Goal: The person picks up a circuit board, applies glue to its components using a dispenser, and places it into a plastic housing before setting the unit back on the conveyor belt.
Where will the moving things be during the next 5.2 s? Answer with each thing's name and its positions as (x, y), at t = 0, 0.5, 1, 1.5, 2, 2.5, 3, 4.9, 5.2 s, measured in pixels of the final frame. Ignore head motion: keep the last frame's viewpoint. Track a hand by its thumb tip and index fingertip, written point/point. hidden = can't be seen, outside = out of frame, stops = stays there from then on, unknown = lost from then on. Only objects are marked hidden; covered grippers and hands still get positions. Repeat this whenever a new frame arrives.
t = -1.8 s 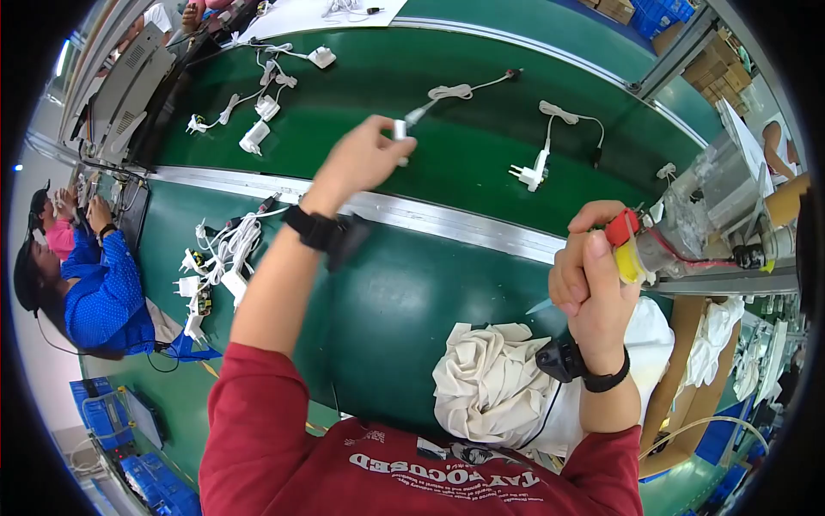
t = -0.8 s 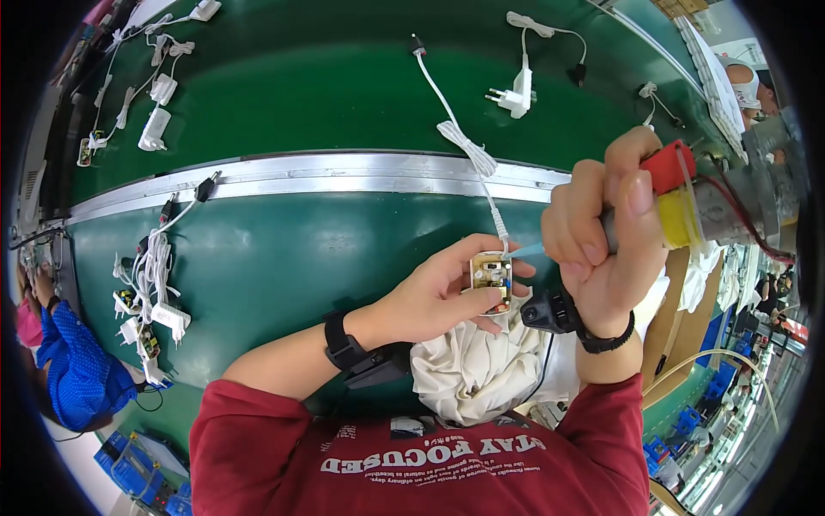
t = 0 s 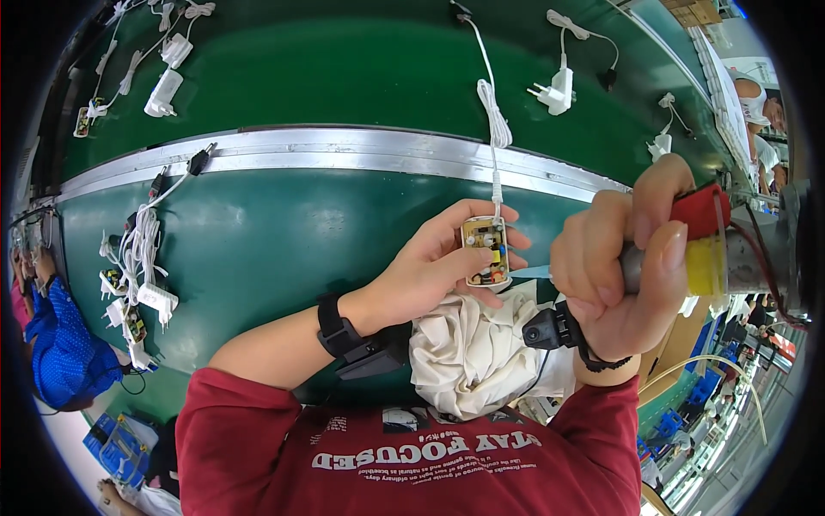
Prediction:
glue dispenser with blue nozzle: (701, 266) (671, 271) (650, 282) (718, 389) (730, 402) (745, 356) (702, 233) (626, 310) (666, 322)
white power adapter with cord: (486, 252) (484, 250) (474, 254) (539, 68) (544, 110) stops
white power adapter with cord: (164, 93) (164, 93) (164, 93) (164, 93) (185, 84) (432, 227) (481, 278) hidden (467, 268)
left hand: (491, 254)/(512, 215) (488, 242)/(510, 214) (481, 242)/(506, 220) (540, 115)/(541, 59) (162, 102)/(140, 93) (480, 237)/(463, 215) (494, 293)/(511, 249) unknown
right hand: (690, 230)/(638, 216) (667, 246)/(613, 216) (650, 267)/(598, 229) (728, 367)/(658, 287) (726, 399)/(676, 322) (749, 319)/(698, 262) (678, 174)/(631, 176) (600, 297)/(570, 251) (656, 310)/(587, 225)

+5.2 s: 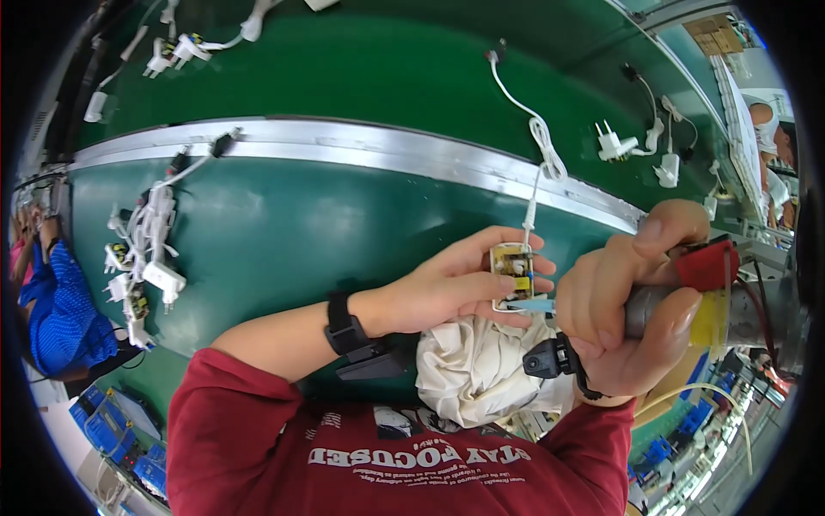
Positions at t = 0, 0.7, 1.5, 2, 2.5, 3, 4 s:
glue dispenser with blue nozzle: (706, 317) (732, 422) (747, 397) (753, 369) (757, 249) (737, 235) (725, 256)
white power adapter with cord: (512, 275) (586, 112) (628, 124) stops
white power adapter with cord: (320, 4) (320, 4) outside (424, 2) (543, 285) (540, 275) (520, 251)
left hand: (513, 281)/(540, 244) (582, 134)/(587, 89) outside outside (556, 294)/(571, 252) (547, 290)/(568, 248) (525, 255)/(544, 223)
right hand: (702, 305)/(649, 240) (742, 416)/(699, 341) (753, 380)/(726, 337) (756, 350)/(725, 312) (749, 203)/(712, 187) (727, 183)/(688, 189) (718, 232)/(667, 194)

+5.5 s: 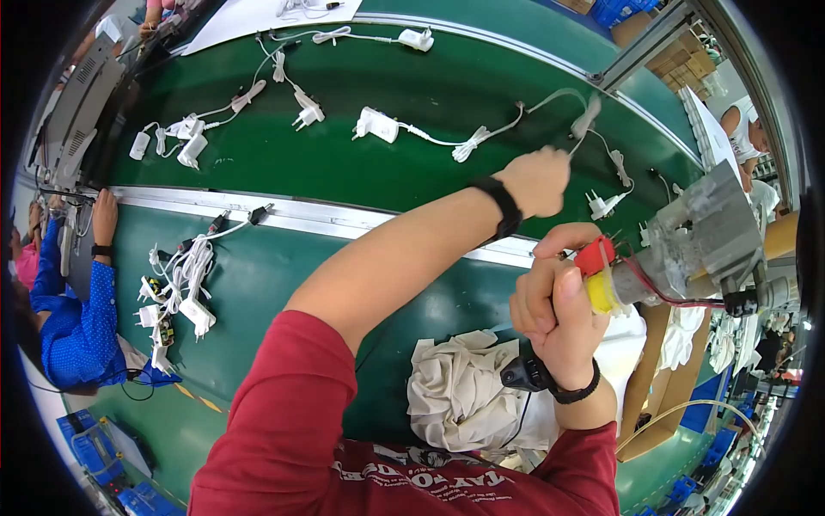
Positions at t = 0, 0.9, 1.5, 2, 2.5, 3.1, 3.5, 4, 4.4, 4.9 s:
glue dispenser with blue nozzle: (601, 292) (639, 239) (603, 218) (601, 228) (586, 234) (569, 238) (591, 249) (620, 262) (618, 250) (621, 232)
white power adapter with cord: (562, 160) hidden hidden (647, 219) (647, 219) (647, 219) (647, 219) (647, 219) hidden hidden
white power adapter with cord: (376, 125) (493, 271) (495, 269) (488, 264) (480, 268) (485, 275) (493, 280) (548, 239) (584, 209) (584, 209)
white power adapter with cord: (415, 40) (415, 40) (415, 40) (415, 40) (415, 40) (415, 40) (415, 40) (415, 40) (535, 48) (537, 110)
left hand: (562, 184)/(566, 163) (502, 283)/(500, 267) (499, 302)/(516, 271) (492, 287)/(507, 261) (485, 282)/(502, 256) (482, 275)/(504, 258) (496, 270)/(515, 252) (574, 183)/(563, 158) (546, 74)/(532, 54) (528, 110)/(529, 104)
right hand: (579, 269)/(547, 248) (613, 207)/(588, 203) (579, 189)/(566, 200) (576, 200)/(563, 210) (564, 214)/(551, 220) (549, 224)/(534, 222) (576, 232)/(547, 214) (593, 232)/(568, 221) (590, 220)/(571, 211) (592, 203)/(575, 200)

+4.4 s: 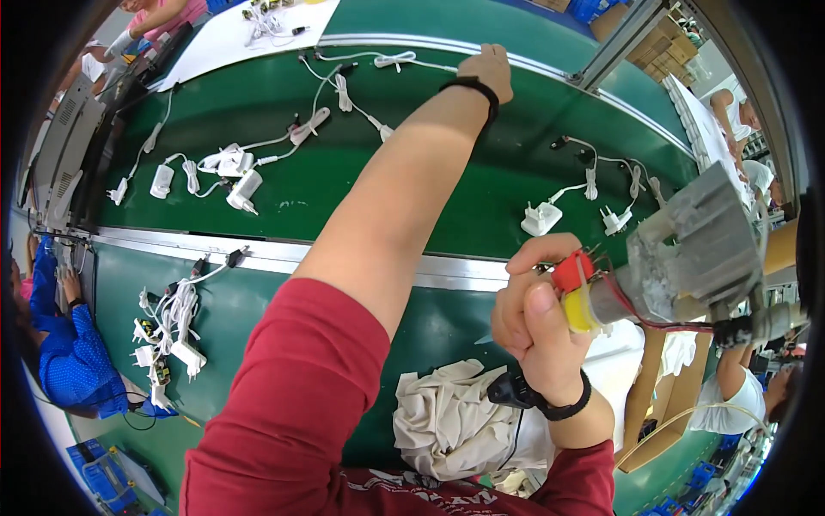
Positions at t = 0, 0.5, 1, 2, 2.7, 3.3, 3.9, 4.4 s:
glue dispenser with blue nozzle: (580, 308) (586, 281) (591, 316) (590, 283) (559, 278) (524, 306) (499, 322) (523, 318)
white power adapter with cord: (490, 53) (498, 124) (324, 206) (467, 350) (455, 339) (450, 334) (445, 329) (447, 326)
left hand: (510, 79)/(493, 59) (492, 122)/(493, 115) (332, 213)/(351, 193) (473, 355)/(490, 327) (461, 345)/(480, 316) unknown
right hand: (540, 279)/(523, 258) (546, 252)/(531, 241) (547, 286)/(528, 273) (556, 246)/(537, 251) (529, 244)/(520, 257) (499, 281)/(495, 286) (489, 306)/(475, 291) (508, 299)/(482, 274)

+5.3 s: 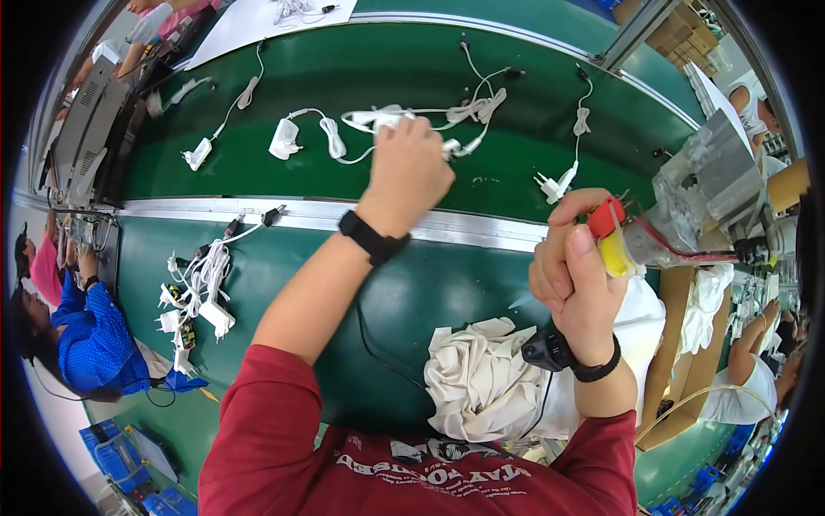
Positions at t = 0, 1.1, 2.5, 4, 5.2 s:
glue dispenser with blue nozzle: (615, 252) (595, 206) (560, 228) (602, 247) (593, 216)
white power adapter with cord: (446, 150) (491, 271) (480, 263) (554, 178) (554, 178)
white power adapter with cord: (392, 150) (392, 150) (392, 150) hidden (485, 286)
left hand: (444, 161)/(435, 153) (503, 292)/(519, 265) (488, 270)/(508, 251) (507, 160)/(491, 137) (496, 304)/(514, 273)
right hand: (579, 224)/(559, 218) (569, 178)/(559, 194) (538, 217)/(531, 215) (566, 219)/(549, 214) (564, 187)/(547, 188)

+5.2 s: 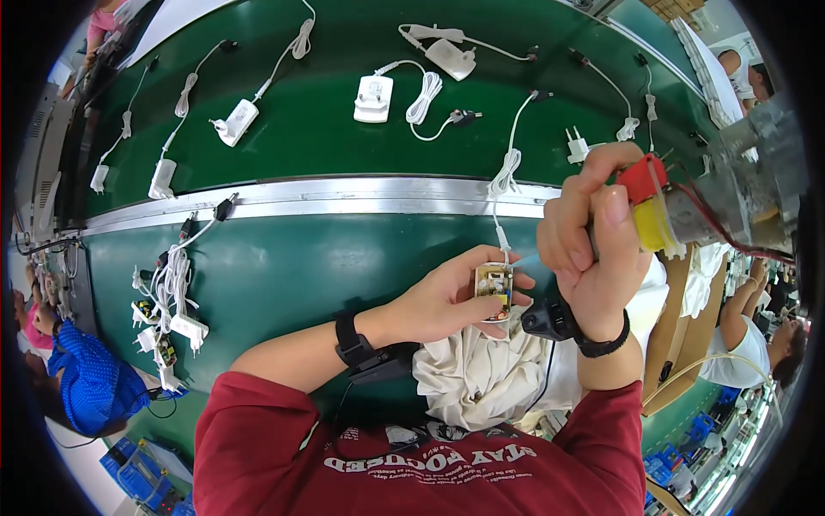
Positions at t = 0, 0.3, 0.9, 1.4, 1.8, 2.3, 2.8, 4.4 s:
glue dispenser with blue nozzle: (651, 224) (645, 230) (630, 246) (621, 249) (590, 265) (595, 261) (617, 296) (637, 359)
white power adapter with cord: (494, 292) (485, 286) (464, 259) (458, 263) (452, 263) (457, 265) (531, 186) (488, 147)
left hand: (502, 302)/(520, 261) (498, 299)/(518, 257) (480, 266)/(498, 236) (476, 269)/(496, 236) (469, 268)/(494, 235) (471, 271)/(500, 240) (537, 201)/(556, 172) (494, 166)/(516, 127)

